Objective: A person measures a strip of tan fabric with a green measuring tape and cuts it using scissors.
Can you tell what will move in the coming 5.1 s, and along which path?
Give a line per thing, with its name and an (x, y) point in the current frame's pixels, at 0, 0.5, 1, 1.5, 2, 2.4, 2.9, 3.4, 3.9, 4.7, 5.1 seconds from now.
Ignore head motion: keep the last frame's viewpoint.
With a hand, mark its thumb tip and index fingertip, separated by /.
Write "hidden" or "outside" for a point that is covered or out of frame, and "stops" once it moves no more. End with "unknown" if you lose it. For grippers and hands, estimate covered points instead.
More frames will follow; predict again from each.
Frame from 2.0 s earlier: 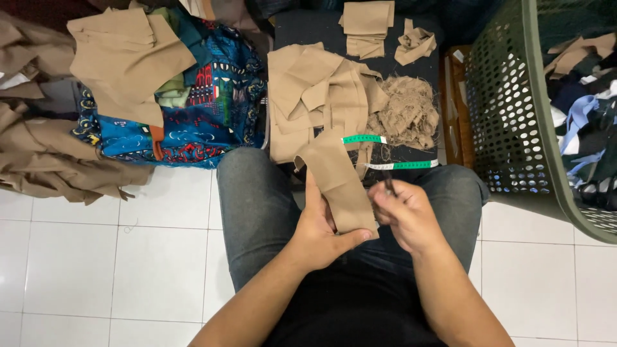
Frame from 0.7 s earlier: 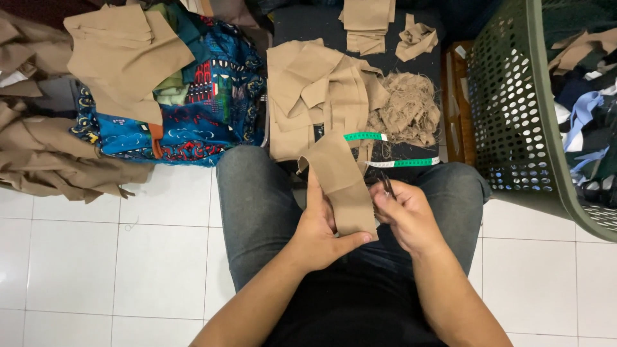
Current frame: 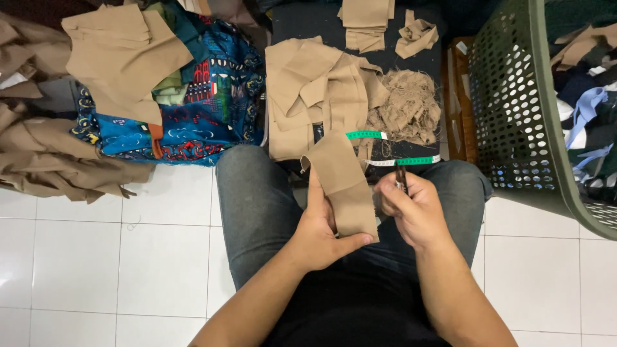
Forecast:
tan fabric strip: (343, 183) (345, 182) (347, 185) (350, 189) (353, 193) (355, 193) (358, 194) (351, 181) (338, 185) stops
small black scissors (thread snips): (401, 180) (397, 185) (393, 187) (397, 181) (406, 169) (406, 168) (406, 160) (383, 189) (379, 189) (388, 185) (393, 180)
left hand: (370, 239)/(314, 157) (371, 240)/(317, 156) (373, 245)/(319, 159) (379, 249)/(325, 163) (374, 252)/(327, 169) (375, 254)/(327, 169) (378, 255)/(333, 167) (354, 197)/(350, 173) (357, 198)/(349, 185) (360, 211)/(350, 191) (361, 219)/(351, 194)
right hand: (382, 182)/(378, 187) (376, 191)/(376, 196) (372, 196)/(373, 195) (375, 188)/(375, 192) (385, 177)/(382, 181) (384, 177)/(382, 183) (393, 168)/(383, 175) (357, 195)/(362, 193) (353, 195)/(356, 193) (362, 189)/(364, 189) (370, 183)/(369, 186)

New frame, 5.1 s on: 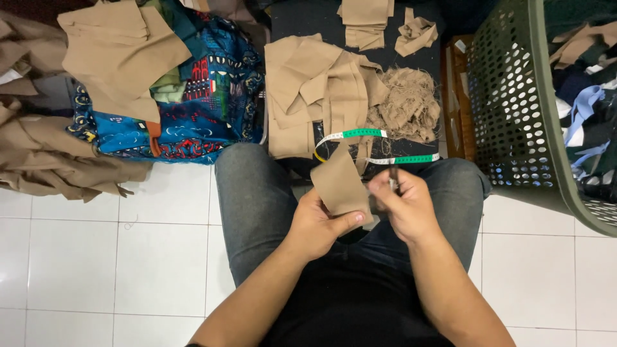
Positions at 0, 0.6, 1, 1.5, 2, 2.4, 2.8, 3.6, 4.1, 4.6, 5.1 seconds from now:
tan fabric strip: (341, 186) (341, 187) (339, 188) (340, 188) (331, 184) (332, 184) (332, 180) (320, 172) (324, 173) stops
small black scissors (thread snips): (393, 178) (394, 179) (395, 182) (388, 186) (385, 188) (386, 187) (384, 184) (366, 183) (377, 175) (367, 182) (366, 182)
left hand: (362, 218)/(351, 192) (365, 222)/(354, 195) (363, 223)/(352, 197) (368, 225)/(356, 196) (349, 203)/(343, 185) (351, 202)/(344, 183) (348, 201)/(342, 183) (342, 189)/(331, 170) (348, 190)/(331, 173) (349, 188)/(335, 173) (347, 186)/(337, 172)
right hand: (370, 182)/(370, 184) (374, 186)/(373, 185) (376, 186)/(374, 185) (361, 197)/(365, 190) (359, 199)/(362, 191) (359, 192)/(364, 186) (356, 193)/(361, 187) (346, 188)/(349, 185) (359, 175)/(359, 174) (349, 185)/(351, 181) (347, 186)/(350, 182)

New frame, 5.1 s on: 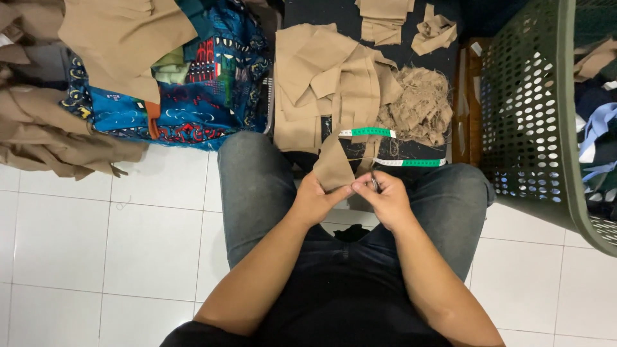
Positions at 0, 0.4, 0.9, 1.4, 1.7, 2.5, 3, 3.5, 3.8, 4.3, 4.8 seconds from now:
small black scissors (thread snips): (374, 182) (374, 183) (374, 181) (382, 170) (374, 179) (374, 183) (374, 179) (373, 181) (374, 182) (375, 182) (380, 174)
right hand: (354, 185)/(358, 181) (353, 186)/(356, 180) (354, 183)/(357, 178) (363, 175)/(364, 174) (354, 184)/(357, 178) (353, 188)/(356, 183) (354, 183)/(355, 179) (354, 186)/(356, 181) (355, 186)/(357, 180) (352, 183)/(355, 180) (360, 178)/(362, 176)

